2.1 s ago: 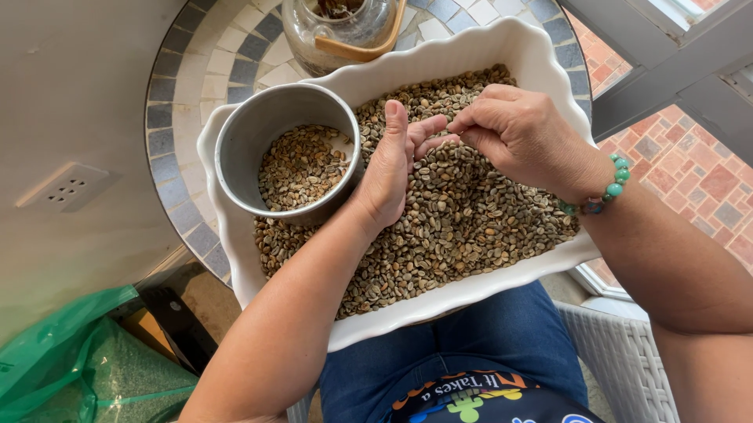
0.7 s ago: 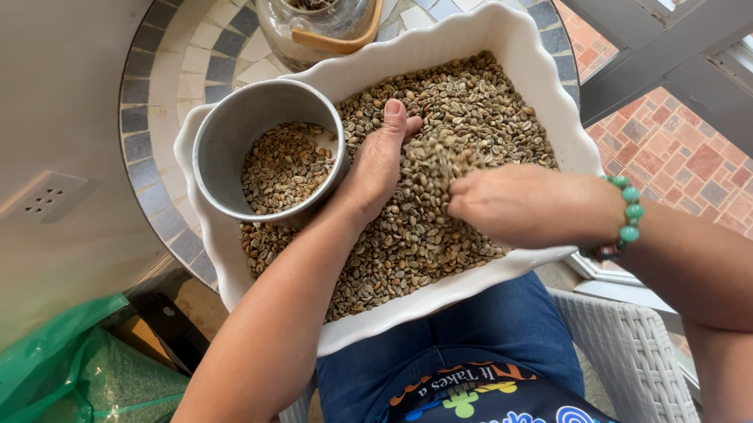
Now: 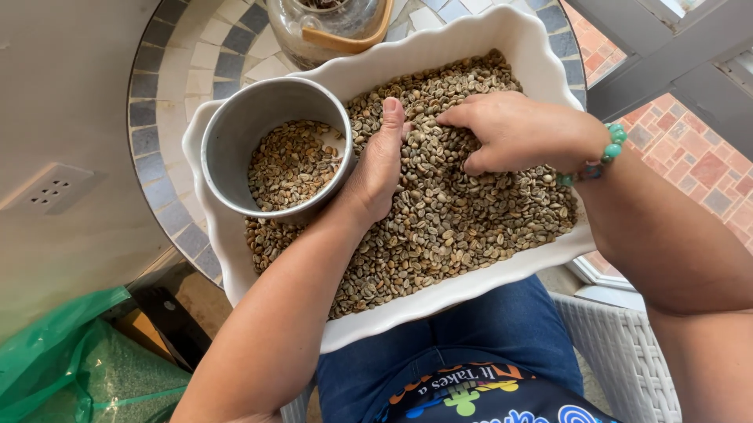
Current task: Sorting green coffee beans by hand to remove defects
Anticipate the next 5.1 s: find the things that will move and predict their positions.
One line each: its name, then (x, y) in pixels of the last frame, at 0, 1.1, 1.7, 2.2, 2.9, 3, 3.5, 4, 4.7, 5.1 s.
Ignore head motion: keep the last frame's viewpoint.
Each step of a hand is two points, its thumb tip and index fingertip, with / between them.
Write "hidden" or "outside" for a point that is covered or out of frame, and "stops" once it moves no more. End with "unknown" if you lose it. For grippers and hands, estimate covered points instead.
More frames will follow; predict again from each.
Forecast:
left hand: (397, 90)/(415, 120) (398, 95)/(420, 119) (396, 95)/(422, 118) (390, 92)/(428, 116) (410, 112)/(436, 109) (408, 110)/(435, 107) (376, 94)/(426, 107) (430, 119)/(441, 118) (482, 252)/(479, 181) (457, 227)/(464, 197)
right hand: (465, 166)/(444, 123) (464, 174)/(457, 178) (451, 150)/(459, 160) (450, 117)/(475, 136) (383, 123)/(394, 130) (351, 135)/(358, 138) (409, 134)/(404, 134) (470, 101)/(441, 86) (412, 126)/(403, 97) (431, 126)/(412, 116)

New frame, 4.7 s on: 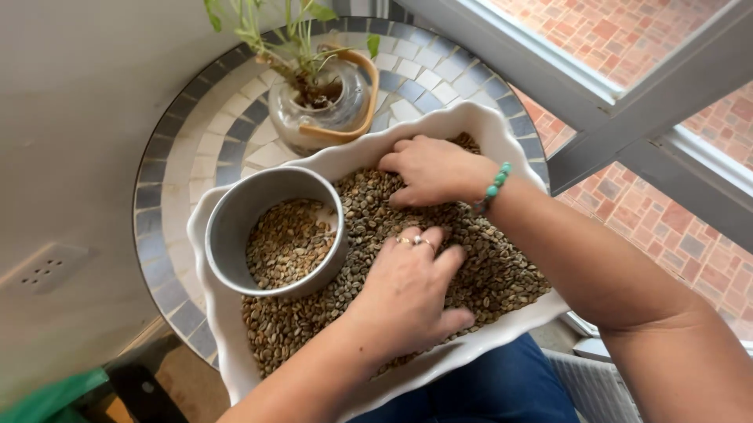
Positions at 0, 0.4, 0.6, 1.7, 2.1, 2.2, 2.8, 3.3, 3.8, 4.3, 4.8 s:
left hand: (465, 318)/(456, 250) (441, 291)/(445, 263) (429, 245)/(425, 240) (391, 225)/(391, 221) (399, 221)/(406, 223) (400, 220)/(408, 225) (401, 209)/(408, 199) (367, 196)/(409, 192) (356, 196)/(404, 192) (355, 197)/(401, 191) (356, 188)/(404, 181)
right hand: (394, 202)/(384, 176) (410, 201)/(394, 192) (419, 198)/(402, 200) (428, 218)/(411, 209) (434, 215)/(422, 216) (434, 216)/(423, 220) (420, 207)/(410, 203) (427, 198)/(409, 199) (435, 167)/(416, 166) (444, 177)/(419, 170) (418, 211)/(400, 204)

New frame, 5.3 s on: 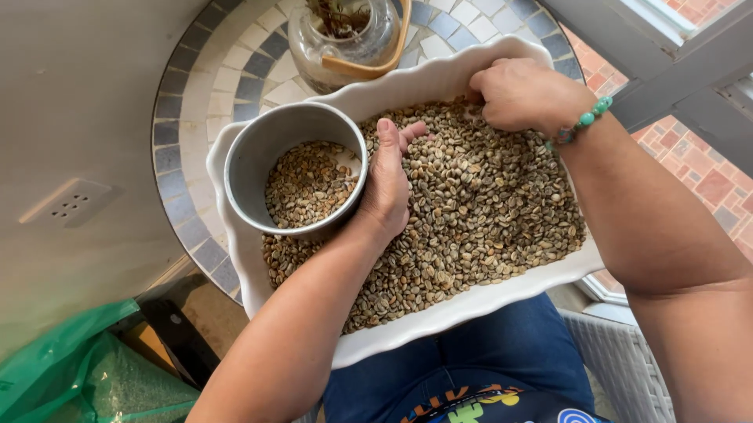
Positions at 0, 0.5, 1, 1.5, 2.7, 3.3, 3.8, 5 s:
left hand: (381, 123)/(429, 132) (378, 119)/(430, 125) (391, 112)/(426, 144) (403, 122)/(424, 122) (390, 128)/(432, 129) (390, 128)/(432, 126) (392, 128)/(433, 126) (374, 129)/(422, 123)
right hand: (499, 102)/(478, 108) (479, 126)/(461, 125) (435, 159)/(413, 163) (479, 119)/(473, 112) (518, 92)/(488, 100) (501, 108)/(484, 117) (478, 112)/(467, 113) (447, 167)/(442, 168)

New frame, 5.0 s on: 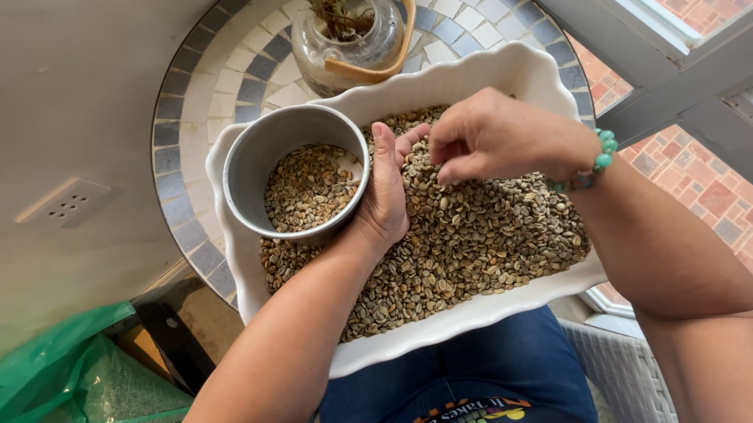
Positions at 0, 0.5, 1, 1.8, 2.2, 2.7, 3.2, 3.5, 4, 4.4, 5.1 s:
round metal tin: (296, 173) (296, 173) (296, 173) (296, 173) (296, 173) (289, 171) (292, 170) (297, 177) (297, 192) (294, 188) (301, 187)
left hand: (369, 132)/(417, 127) (369, 127)/(438, 123) (367, 131)/(435, 117) (466, 162)/(446, 123) (436, 220)/(448, 188) (237, 231)/(200, 176) (250, 255)/(201, 189) (252, 256)/(205, 193) (251, 262)/(204, 202) (250, 266)/(202, 201) (253, 267)/(209, 196)
right hand: (440, 171)/(436, 171) (426, 183)/(421, 166) (427, 143)/(402, 145) (448, 108)/(449, 105) (544, 151)/(554, 105) (550, 157)/(544, 143) (556, 163)/(545, 136) (554, 157)/(541, 125) (555, 166)/(549, 149) (556, 161)/(543, 138) (564, 164)/(546, 127)

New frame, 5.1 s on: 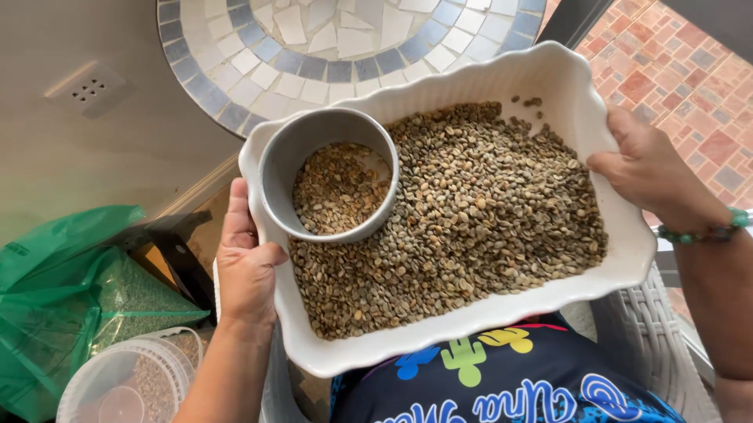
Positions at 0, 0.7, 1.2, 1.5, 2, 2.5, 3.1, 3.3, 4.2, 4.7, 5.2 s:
white scalloped dish of coffee beans: (447, 211) (448, 216) (444, 210) (439, 192) (443, 206) (446, 223) (446, 212) stops
left hand: (286, 254)/(240, 182) (285, 257)/(240, 187) (280, 258)/(232, 183) (286, 250)/(239, 176) (243, 215)/(237, 165) (245, 181)/(253, 142) (288, 305)/(283, 263) (428, 309)/(426, 260) (441, 218)/(453, 213) (436, 213)/(449, 215) (441, 213)/(451, 209)
right hand: (597, 161)/(581, 119) (588, 165)/(574, 116) (589, 167)/(571, 125) (598, 164)/(579, 114) (583, 120)/(588, 75) (426, 56)/outside (424, 62)/(415, 15) (444, 211)/(425, 187) (489, 135)/(470, 147) (489, 112)/(477, 112) (478, 110)/(464, 104)

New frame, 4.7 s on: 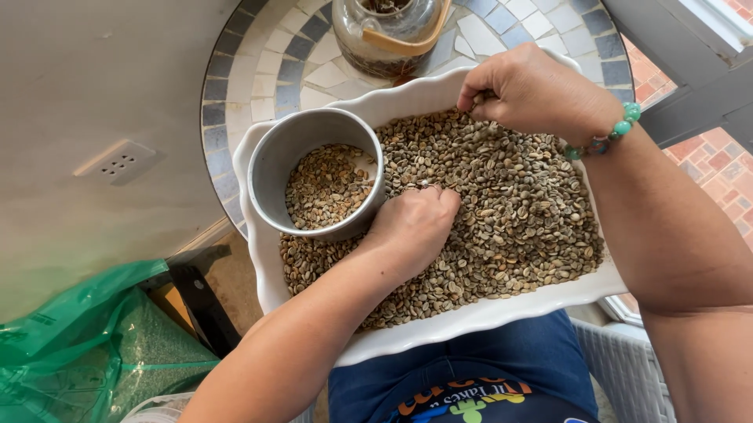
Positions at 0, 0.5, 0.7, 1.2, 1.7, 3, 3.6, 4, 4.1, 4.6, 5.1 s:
round metal tin: (316, 173) (316, 173) (316, 173) (316, 173) (316, 173) (307, 178) (317, 175) (319, 178) (317, 177) (316, 170) (312, 190)
left hand: (425, 212)/(439, 215) (430, 213)/(439, 208) (437, 208)/(443, 204) (420, 202)/(443, 184) (398, 206)/(412, 192) (275, 279)/(246, 198) (278, 276)/(252, 196) (283, 278)/(252, 199) (284, 278)/(253, 201) (277, 273)/(250, 194) (275, 282)/(252, 205)
right hand: (478, 110)/(466, 110) (467, 108)/(453, 103) (439, 122)/(427, 122) (455, 108)/(441, 106) (594, 140)/(593, 122) (587, 204)/(566, 144) (590, 204)/(572, 139) (589, 202)/(569, 150) (590, 201)/(569, 151) (590, 197)/(571, 138) (585, 199)/(573, 141)

